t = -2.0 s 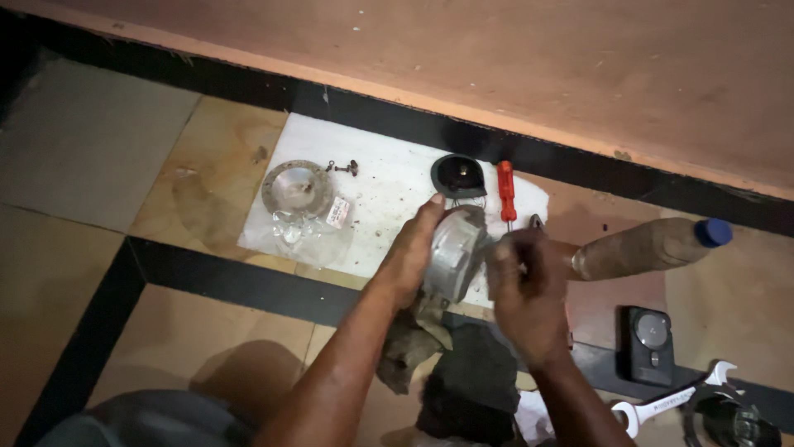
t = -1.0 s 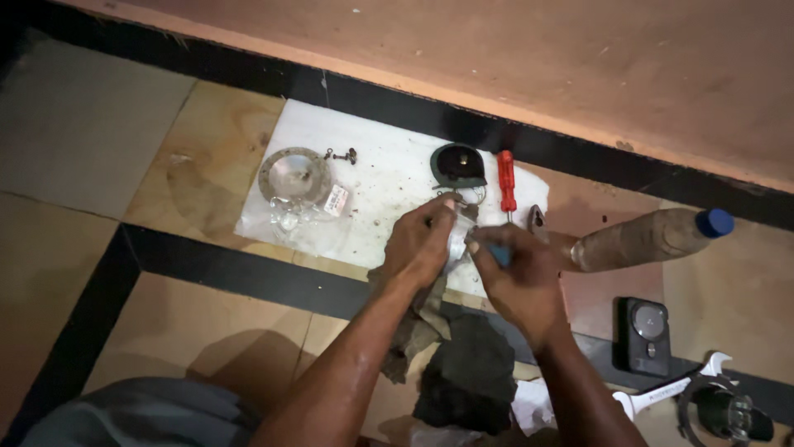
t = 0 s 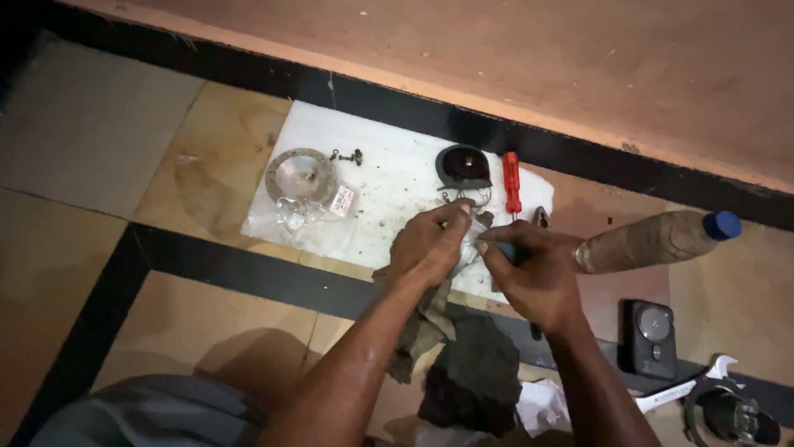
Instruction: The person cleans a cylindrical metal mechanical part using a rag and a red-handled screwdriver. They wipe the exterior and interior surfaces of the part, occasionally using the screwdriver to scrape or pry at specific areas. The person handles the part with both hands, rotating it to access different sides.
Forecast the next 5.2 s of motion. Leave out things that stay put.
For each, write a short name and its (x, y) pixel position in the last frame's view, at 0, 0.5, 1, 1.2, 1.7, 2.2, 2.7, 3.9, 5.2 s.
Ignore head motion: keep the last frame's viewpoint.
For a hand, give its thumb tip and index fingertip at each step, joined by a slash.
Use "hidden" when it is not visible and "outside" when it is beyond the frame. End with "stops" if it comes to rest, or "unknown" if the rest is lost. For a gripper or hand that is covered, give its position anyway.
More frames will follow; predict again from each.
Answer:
cylindrical silver metal part: (466, 242) (466, 242) (464, 244) (462, 235) (462, 233) (457, 231) (456, 236) (457, 237) (460, 225)
small brown sandpaper piece with blue backing: (500, 248) (495, 237) (491, 237) (491, 241) (481, 248) (472, 256) (476, 255) hidden (486, 243)
left hand: (467, 208)/(465, 208) (454, 218)/(467, 202) (454, 217)/(470, 200) (444, 219)/(463, 202) (445, 207)/(452, 199) (450, 208)/(445, 191) (466, 215)/(445, 193) (461, 219)/(450, 191) (427, 186)/(482, 197)

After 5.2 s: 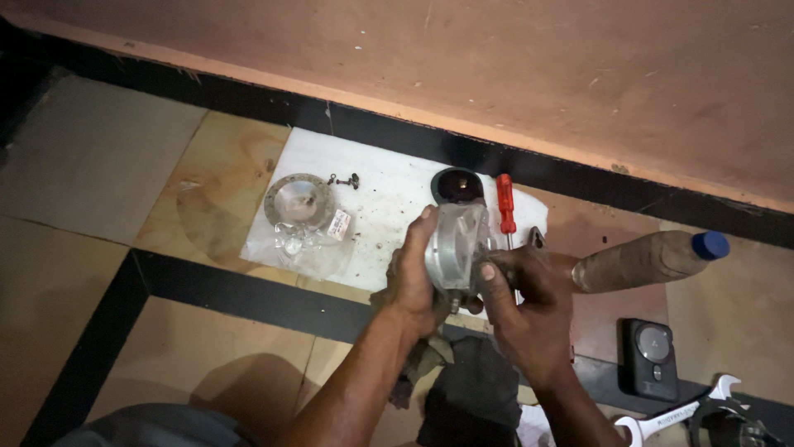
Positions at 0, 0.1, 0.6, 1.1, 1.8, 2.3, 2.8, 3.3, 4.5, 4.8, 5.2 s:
cylindrical silver metal part: (455, 248) (454, 249) (452, 247) (451, 244) (456, 244) (413, 239) (420, 244) (416, 244) (433, 248) (413, 243) (414, 242)
red-handled screwdriver: (507, 226) (507, 226) (507, 226) (507, 226) (507, 226) (507, 226) (524, 219) (554, 263) (464, 246) (584, 224) (544, 260)
small brown sandpaper piece with blue backing: (481, 266) (485, 264) (483, 263) (446, 285) (453, 286) (486, 287) stops
left hand: (422, 211)/(477, 220) (417, 211)/(482, 218) (426, 208)/(459, 212) (446, 212)/(438, 207) (453, 215)/(431, 208) (378, 217)/(418, 211) (402, 226)/(398, 209) (402, 230)/(407, 209) (427, 235)/(426, 208) (390, 222)/(418, 220) (395, 227)/(407, 206)
right hand: (487, 270)/(485, 267) (491, 268)/(490, 262) (484, 269)/(486, 265) (453, 289)/(450, 274) (459, 285)/(456, 277) (499, 279)/(512, 272) (513, 258)/(505, 267) (470, 265)/(477, 255) (449, 297)/(443, 280) (503, 259)/(501, 256) (463, 270)/(465, 262)

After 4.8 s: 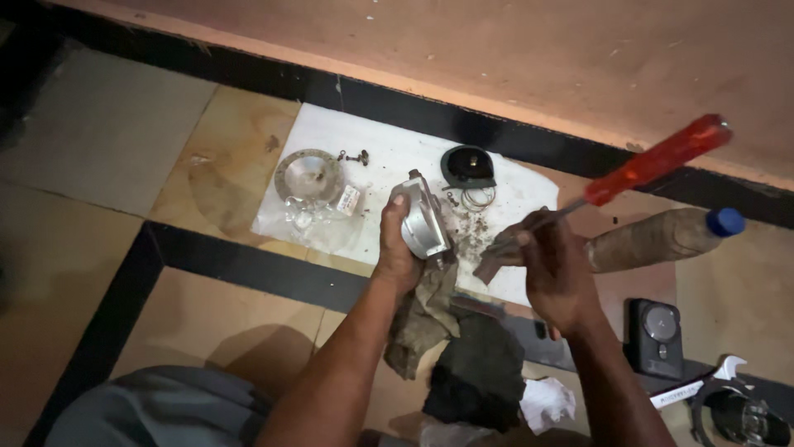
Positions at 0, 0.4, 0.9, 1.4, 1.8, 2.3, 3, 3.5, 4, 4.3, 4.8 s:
cylindrical silver metal part: (422, 219) (423, 218) (426, 219) (424, 217) (426, 217) (429, 219) (429, 217) (405, 202) (401, 202) (407, 208) (412, 203)
red-handled screwdriver: (595, 195) (554, 230) (541, 234) (539, 225) (543, 223) (532, 219) (569, 212) (552, 205) (517, 199) stops
dirty olive rag: (422, 322) (422, 322) (422, 322) (422, 322) (422, 322) (422, 322) (422, 322) (422, 322) (422, 322) (431, 311) (464, 250)
left hand: (399, 197)/(427, 196) (404, 201)/(416, 183) (409, 199)/(420, 182) (410, 201)/(418, 181) (411, 203)/(417, 183) (414, 204)/(422, 184) (406, 200)/(418, 184) (352, 187)/(419, 177) (347, 188)/(408, 180) (353, 189)/(422, 186) (383, 182)/(377, 184)
right hand: (512, 234)/(510, 231) (472, 243)/(474, 236) (471, 247)/(475, 234) (470, 243)/(474, 238) (467, 243)/(473, 234) (465, 244)/(467, 234) (482, 234)/(486, 230) (537, 264)/(543, 251) (487, 302)/(480, 284) (440, 290)/(450, 268) (512, 236)/(499, 233)

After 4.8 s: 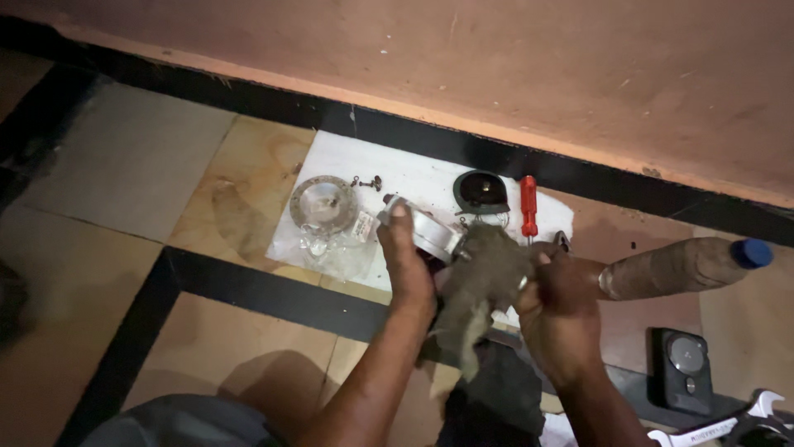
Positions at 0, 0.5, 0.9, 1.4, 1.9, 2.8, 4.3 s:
cylindrical silver metal part: (424, 231) (449, 241) (442, 241) (462, 243) (464, 240) (427, 228) (460, 268)
dirty olive rag: (478, 286) (492, 304) (482, 313) (490, 315) (501, 309) (506, 282) (462, 349)
left hand: (395, 212)/(390, 211) (463, 239)/(418, 211) (438, 233)/(412, 218) (474, 251)/(436, 202) (462, 233)/(448, 196) (407, 224)/(425, 186) (475, 292)/(468, 259)
right hand: (526, 266)/(512, 263) (500, 283)/(502, 279) (495, 270)/(496, 260) (502, 285)/(505, 277) (514, 281)/(519, 265) (529, 264)/(529, 247) (525, 298)/(531, 295)

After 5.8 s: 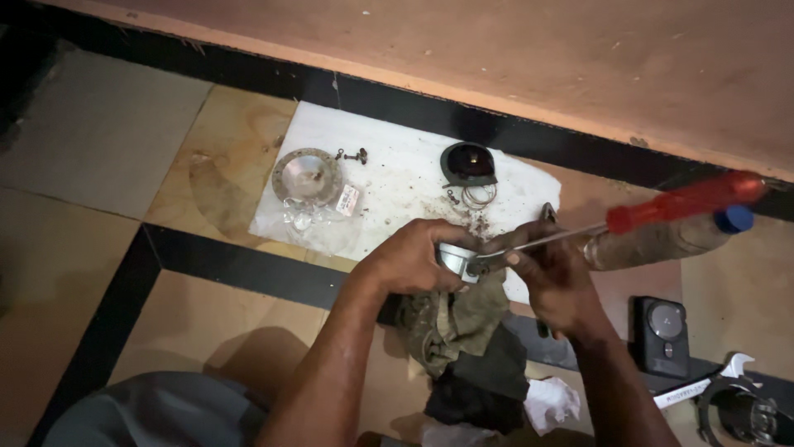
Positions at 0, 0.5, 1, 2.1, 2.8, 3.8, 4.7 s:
cylindrical silver metal part: (458, 261) (456, 256) (449, 245) (455, 252) (462, 274) (446, 239) (450, 229)
red-handled screwdriver: (618, 221) (623, 223) (619, 259) (625, 228) (534, 243) (617, 229) (589, 289)
left hand: (460, 291)/(478, 246) (459, 286)/(479, 244) (459, 272)/(471, 232) (455, 283)/(478, 242) (456, 309)/(478, 274) (454, 266)/(465, 226) (463, 253)/(464, 212)
right hand: (507, 255)/(512, 247) (513, 248)/(519, 247) (503, 252)/(511, 240) (511, 248)/(518, 243) (490, 291)/(465, 283) (496, 238)/(504, 227) (496, 243)/(510, 237)

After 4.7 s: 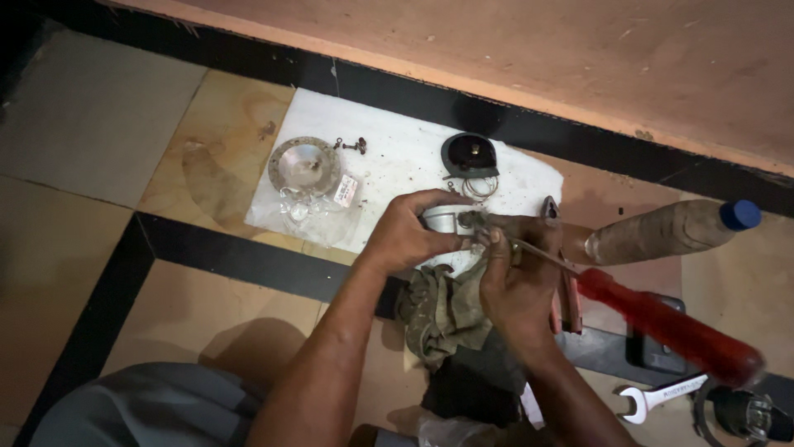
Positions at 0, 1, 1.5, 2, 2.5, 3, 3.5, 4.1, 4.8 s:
cylindrical silver metal part: (452, 221) (448, 218) (451, 219) (457, 252) (465, 255) (469, 269) (444, 202) (441, 217) (451, 236)
red-handled screwdriver: (593, 284) (575, 295) (568, 293) (592, 206) (618, 193) (579, 209) (590, 156) (537, 204) (537, 204)
dirty olive rag: (444, 313) (444, 313) (444, 313) (444, 313) (444, 313) (444, 313) (444, 313) (457, 308) (455, 288)
left hand: (464, 245)/(466, 204) (470, 238)/(465, 204) (465, 241)/(466, 205) (463, 281)/(479, 241) (461, 285)/(481, 243) (458, 299)/(484, 262) (456, 228)/(452, 192) (451, 240)/(446, 209) (454, 259)/(472, 222)
right hand: (498, 236)/(513, 230) (490, 236)/(499, 232) (491, 231)/(497, 231) (495, 265)/(496, 257) (510, 243)/(524, 229) (512, 308)/(499, 273) (560, 240)/(561, 230) (498, 272)/(506, 282) (482, 262)/(487, 248)

